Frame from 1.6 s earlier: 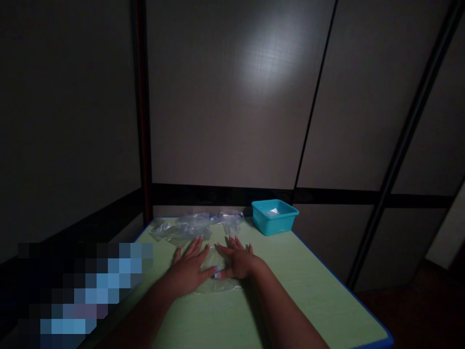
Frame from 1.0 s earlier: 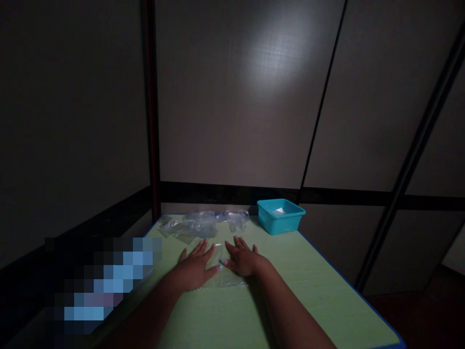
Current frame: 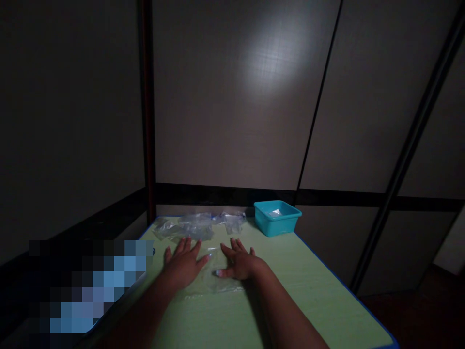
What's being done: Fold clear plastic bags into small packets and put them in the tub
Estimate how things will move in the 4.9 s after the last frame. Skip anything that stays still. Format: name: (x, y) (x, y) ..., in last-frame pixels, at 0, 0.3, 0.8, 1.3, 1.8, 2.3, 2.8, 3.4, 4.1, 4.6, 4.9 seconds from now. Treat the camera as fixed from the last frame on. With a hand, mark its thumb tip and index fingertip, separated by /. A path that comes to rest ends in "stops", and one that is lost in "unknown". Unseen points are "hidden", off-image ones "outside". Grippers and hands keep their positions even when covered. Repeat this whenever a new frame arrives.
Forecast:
left hand: (208, 256)/(201, 242) (215, 264)/(209, 243) (216, 267)/(212, 244) (214, 265)/(208, 243) (217, 275)/(211, 248) (217, 275)/(211, 249) unknown
right hand: (219, 277)/(223, 244) (229, 246)/(229, 237) (235, 241)/(238, 230) (233, 243)/(235, 231) (221, 254)/(221, 243) unknown

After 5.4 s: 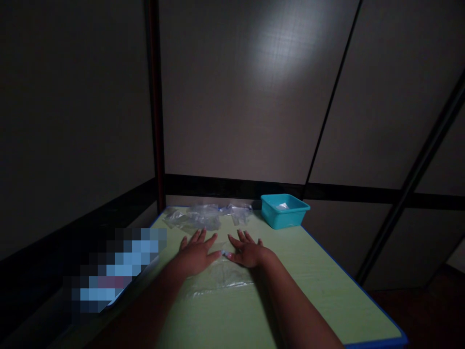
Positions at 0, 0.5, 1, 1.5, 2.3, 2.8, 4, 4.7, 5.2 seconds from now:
left hand: (221, 253)/(216, 235) (205, 243)/(203, 232) (205, 244)/(202, 232) (205, 244)/(197, 236) (204, 243)/(201, 237) (202, 244)/(202, 238) (203, 240)/(200, 238) (203, 237)/(200, 235) (203, 232)/(200, 233)

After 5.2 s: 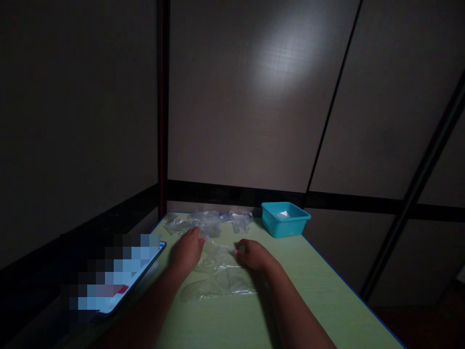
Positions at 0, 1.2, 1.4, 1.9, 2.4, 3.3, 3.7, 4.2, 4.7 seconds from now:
left hand: (203, 238)/(200, 239) (229, 271)/(230, 245) (227, 273)/(230, 247) (237, 294)/(234, 273) (239, 295)/(235, 279) (239, 304)/(234, 278) (238, 293)/(234, 281) stops
right hand: (236, 252)/(237, 245) (238, 247)/(237, 243) (240, 245)/(240, 235) (243, 238)/(244, 229) (244, 237)/(245, 227) (246, 239)/(244, 230) (246, 239)/(244, 231) (244, 240)/(243, 232) (243, 243)/(242, 235)

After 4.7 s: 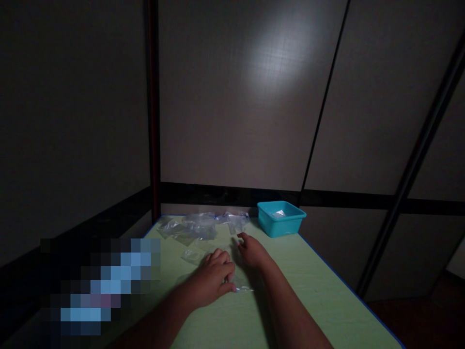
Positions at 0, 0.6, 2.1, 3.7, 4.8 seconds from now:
left hand: (235, 293)/(230, 281) (230, 288)/(229, 280) (210, 255)/(219, 252) (215, 273)/(224, 254) (221, 269)/(227, 257)
right hand: (238, 244)/(238, 236) (239, 244)/(237, 238) (235, 278)/(234, 276) (225, 325)/(227, 315) (225, 303)/(233, 294)

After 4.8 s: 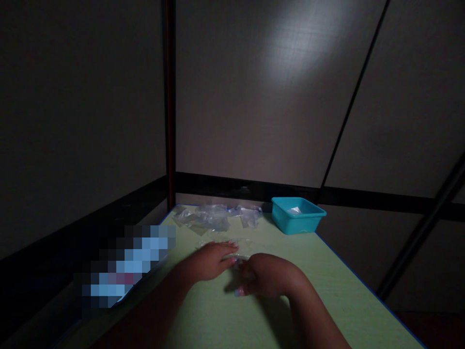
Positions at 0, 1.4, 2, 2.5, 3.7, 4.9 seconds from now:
clear plastic bag: (235, 251) (244, 259) (234, 258) (236, 260) (229, 268) (236, 269)
left hand: (235, 261)/(241, 249) (236, 253)/(241, 249) (229, 231)/(226, 242) (230, 241)/(222, 248) (222, 233)/(218, 242) (233, 252)/(234, 257)
right hand: (240, 296)/(247, 288) (264, 260)/(261, 263) (261, 260)/(257, 262) (269, 264)/(262, 264) (267, 267)/(260, 269) (261, 266)/(253, 269)

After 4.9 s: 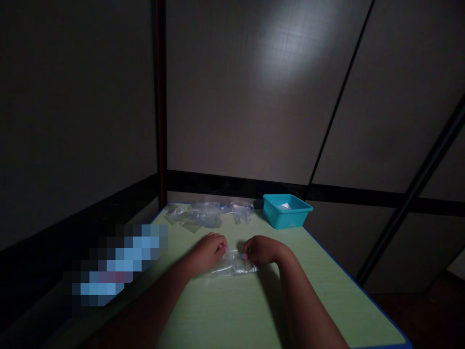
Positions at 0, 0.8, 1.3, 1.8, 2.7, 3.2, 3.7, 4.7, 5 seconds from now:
clear plastic bag: (229, 264) (226, 260) (233, 257) (234, 258) (236, 256) (236, 259) (236, 255) (230, 256) (230, 255)
left hand: (226, 248)/(227, 252) (222, 240)/(222, 245) (233, 260)/(241, 252) (229, 269)/(240, 254) (228, 270)/(239, 252) (228, 270)/(237, 250) (229, 267)/(236, 248) (223, 261)/(228, 247) (227, 264)/(232, 249)
right hand: (252, 260)/(245, 262) (248, 254)/(245, 257) (249, 254)/(247, 256) (249, 251)/(256, 256) (256, 257)/(261, 257) (265, 265)/(268, 265) (251, 245)/(256, 246) (242, 250)/(242, 249) (243, 248)/(242, 248)

